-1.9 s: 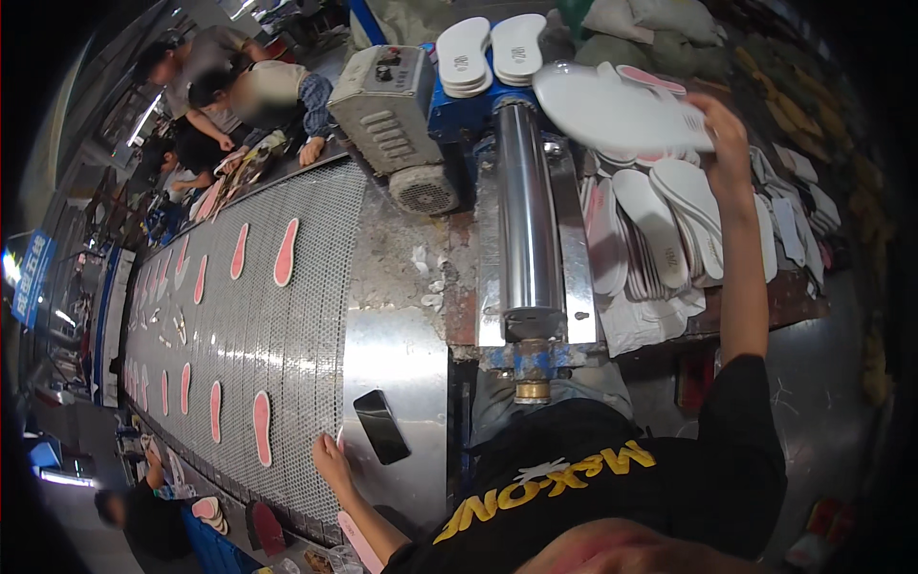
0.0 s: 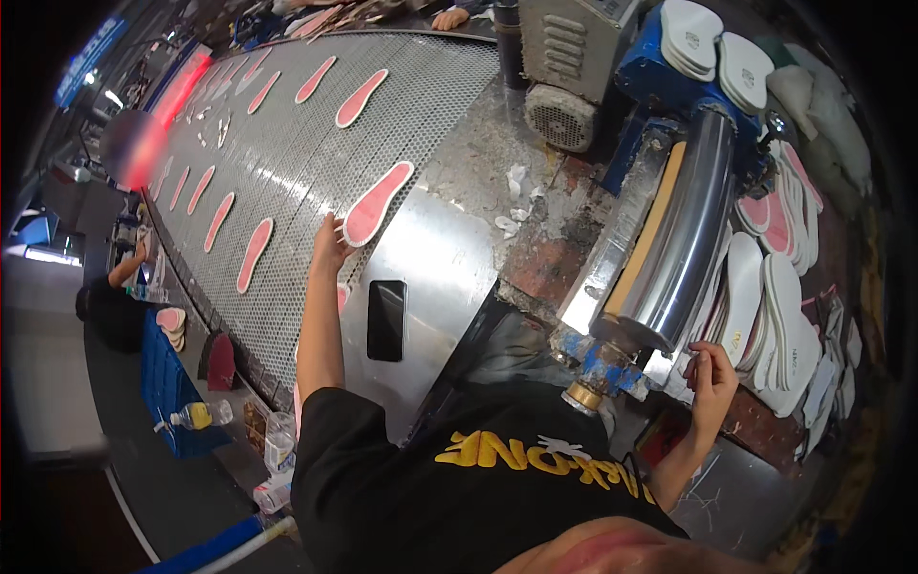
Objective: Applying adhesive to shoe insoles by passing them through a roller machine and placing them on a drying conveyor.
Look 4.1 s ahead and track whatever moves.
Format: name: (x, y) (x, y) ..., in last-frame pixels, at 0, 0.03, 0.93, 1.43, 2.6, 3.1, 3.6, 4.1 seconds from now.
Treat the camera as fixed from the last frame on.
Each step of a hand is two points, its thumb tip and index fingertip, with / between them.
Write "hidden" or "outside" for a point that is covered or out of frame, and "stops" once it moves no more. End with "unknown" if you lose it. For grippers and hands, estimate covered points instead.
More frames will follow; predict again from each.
pink and white insole: (377, 202) (381, 196) (414, 111) stops
pink and white insole: (785, 316) (785, 316) (785, 316) (781, 305) (691, 230) (520, 167) (464, 190) (449, 246)
left hand: (331, 213)/(347, 221) (336, 204)/(351, 212) (453, 192)/(446, 196) (460, 195)/(453, 198) (602, 239)/(647, 172) (483, 229)/(513, 154) (465, 228)/(471, 179) (433, 261)/(446, 240)
right hand: (704, 349)/(693, 346) (705, 350)/(694, 348) (749, 351)/(766, 351) (779, 356)/(791, 354) (764, 279)/(759, 269) (782, 115)/(780, 116) (775, 100)/(783, 96) (774, 97)/(767, 86)

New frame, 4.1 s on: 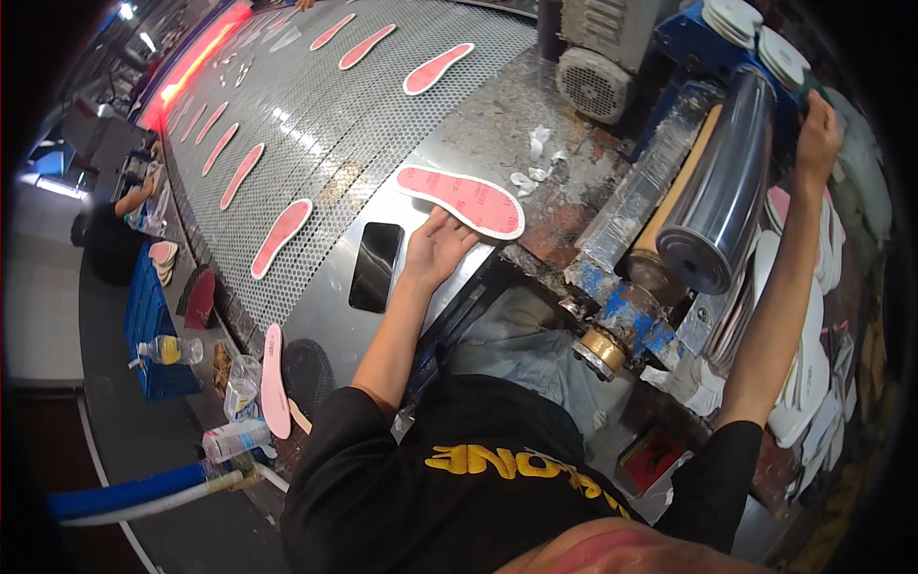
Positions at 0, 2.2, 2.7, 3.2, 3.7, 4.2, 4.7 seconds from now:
pink and white insole: (462, 199) (470, 198) (471, 195) (476, 195) (461, 205) (463, 208) (296, 233)
left hand: (442, 208)/(460, 191) (451, 215)/(462, 194) (450, 214)/(460, 194) (452, 214)/(461, 193) (449, 217)/(461, 201) (451, 215)/(463, 201) (295, 243)/(301, 232)

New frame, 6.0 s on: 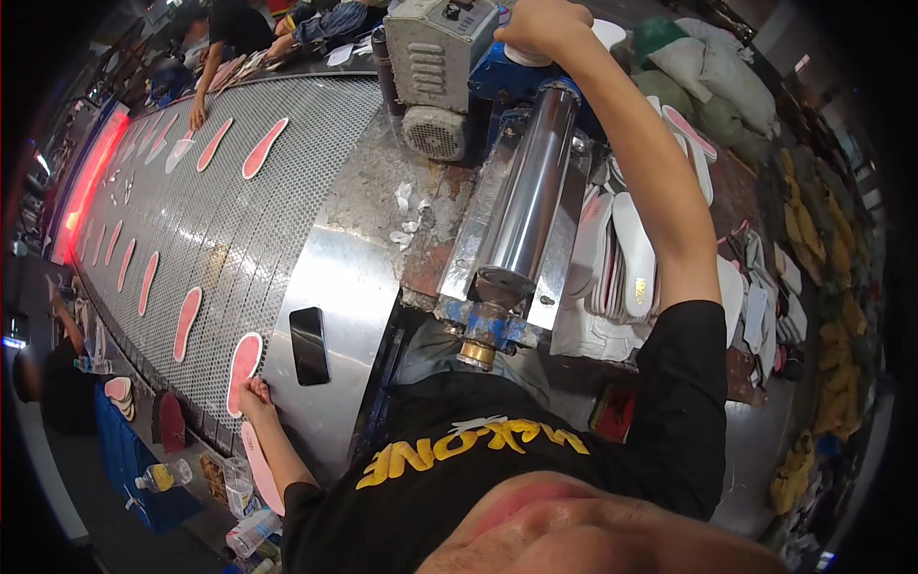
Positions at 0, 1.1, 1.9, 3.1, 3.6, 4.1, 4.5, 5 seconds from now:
pink and white insole: (244, 373) hidden (217, 349) stops
pink and white insole: (528, 46) (548, 214) (307, 210) (288, 155) stops
pink and white insole: (682, 257) (682, 257) (682, 257) (682, 257) (688, 253) (686, 236) (572, 190) (435, 170)
left hand: (247, 382)/(250, 379) (461, 217)/(508, 149) (269, 234)/(306, 227) (332, 224)/(336, 237) (336, 223)/(340, 238) (374, 195)/(383, 195) (477, 213)/(511, 145) (391, 219)/(403, 168)
right hand: (506, 33)/(527, 27) (621, 242)/(610, 229) (636, 80)/(632, 77) (693, 160)/(694, 160) (691, 294)/(712, 288) (718, 284)/(728, 256) (599, 239)/(610, 193) (620, 82)/(622, 79)

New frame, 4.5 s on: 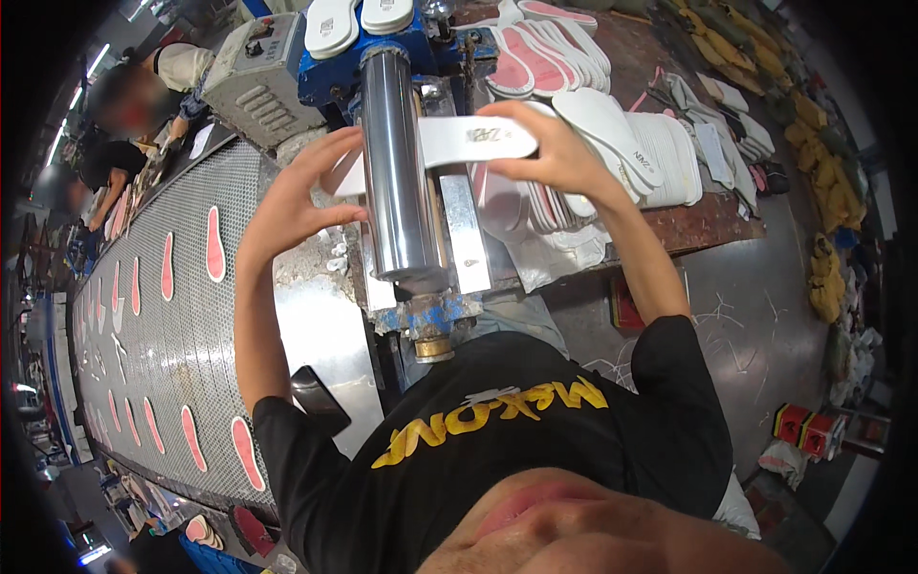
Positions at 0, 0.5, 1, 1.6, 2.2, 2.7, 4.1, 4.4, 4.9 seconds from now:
pink and white insole: (435, 143) (318, 195) (288, 264) (265, 428) (277, 428) (283, 428) hidden (262, 444) (262, 444)
pink and white insole: (330, 24) (330, 24) (330, 24) (330, 24) (330, 24) (331, 11) (434, 164) (328, 197) (218, 288)
left hand: (367, 215)/(362, 134) (307, 261)/(295, 208) (299, 277)/(289, 248) (264, 433)/(263, 419) (259, 422)/(256, 422) (274, 428)/(270, 429) (361, 224)/(362, 139) (293, 241)/(304, 159) (221, 324)/(246, 292)
right hand: (498, 169)/(485, 118) (440, 6)/(444, 2) outside/(459, 14) outside/(449, 7) outside (307, 43)/(333, 14) (525, 136)/(499, 131) (477, 94)/(475, 96) outside

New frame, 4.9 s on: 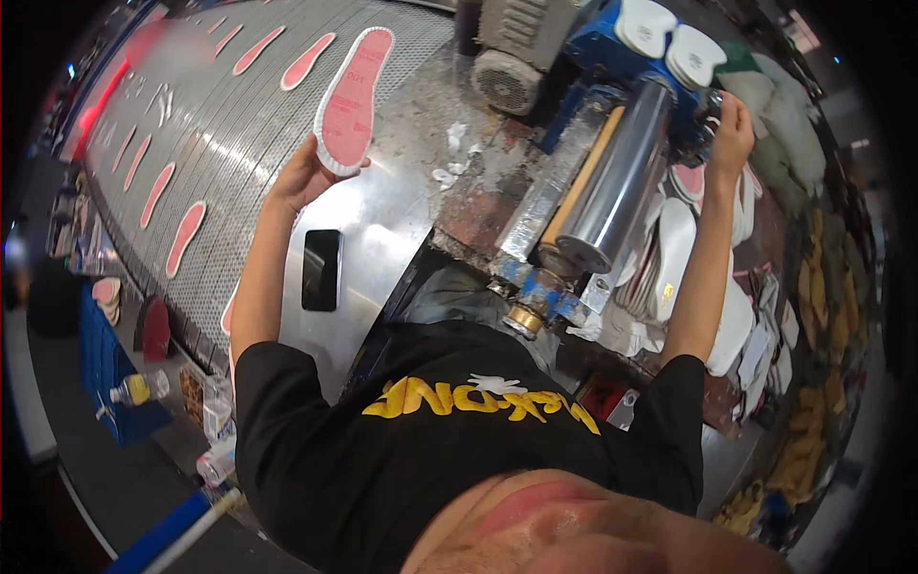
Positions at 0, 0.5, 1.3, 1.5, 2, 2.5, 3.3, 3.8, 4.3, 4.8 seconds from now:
pink and white insole: (229, 313) (229, 313) (229, 313) (234, 282) (226, 278) (193, 260) stops
pink and white insole: (353, 100) (286, 171) (361, 68) stops
pink and white insole: (673, 255) (673, 255) (673, 255) (673, 255) (673, 255) (673, 255) (685, 250) (672, 230) (552, 148) (413, 118)
left hand: (311, 133)/(352, 128) (247, 198)/(255, 205) (294, 212)/(291, 214) (267, 281)/(263, 281) (235, 293)/(233, 296) (276, 227)/(272, 225) (463, 175)/(466, 172) (539, 157)/(563, 122) (484, 163)/(540, 99) (383, 146)/(417, 132)
right hand: (730, 98)/(719, 92) (729, 101)/(718, 95) (740, 112)/(734, 108) (734, 101)/(726, 97) (730, 126)/(729, 112) (703, 278)/(711, 289) (671, 290)/(693, 301) (693, 282)/(708, 244) (678, 219)/(673, 216) (720, 98)/(716, 91)

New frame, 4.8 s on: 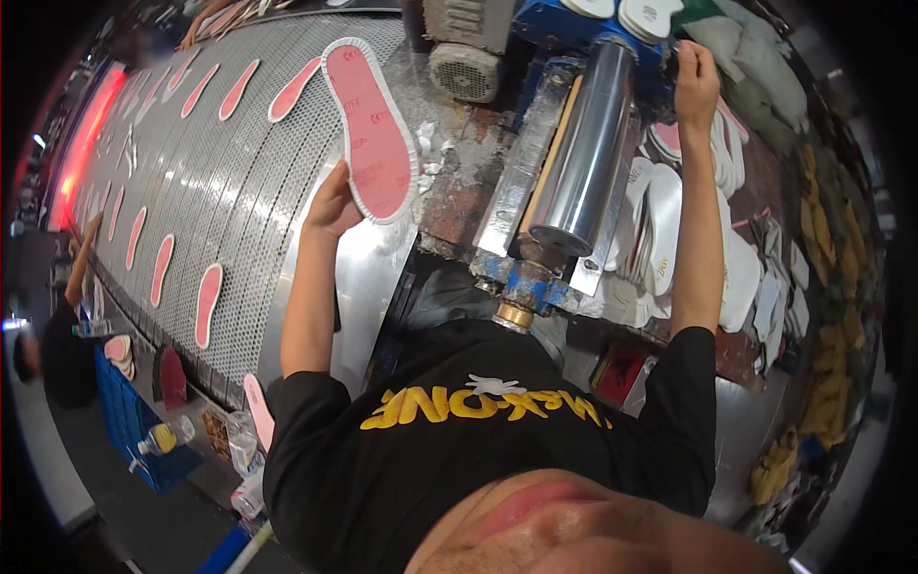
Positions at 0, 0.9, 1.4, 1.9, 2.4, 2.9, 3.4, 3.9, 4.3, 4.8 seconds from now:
pink and white insole: (369, 131) (250, 321) (247, 312) (263, 316) stops
pink and white insole: (648, 14) (648, 14) (648, 14) outside (699, 13) (646, 170) (487, 128) (333, 94) (271, 199) (299, 131)
left hand: (348, 162)/(382, 141) (250, 324)/(259, 313) (229, 309)/(228, 309) (251, 322)/(249, 325) (254, 322)/(248, 317) (443, 154)/(451, 101) (431, 156)/(482, 82) (286, 126)/(341, 118) (232, 220)/(255, 220) (268, 155)/(284, 153)
right hand: (684, 47)/(678, 40) (689, 43)/(677, 37) (683, 45)/(674, 37) (621, 3)/outside (752, 52)/(748, 35) (717, 183)/(700, 169) (650, 172)/(639, 153) (700, 66)/(699, 58) (686, 62)/(682, 65) (676, 59)/(682, 67)

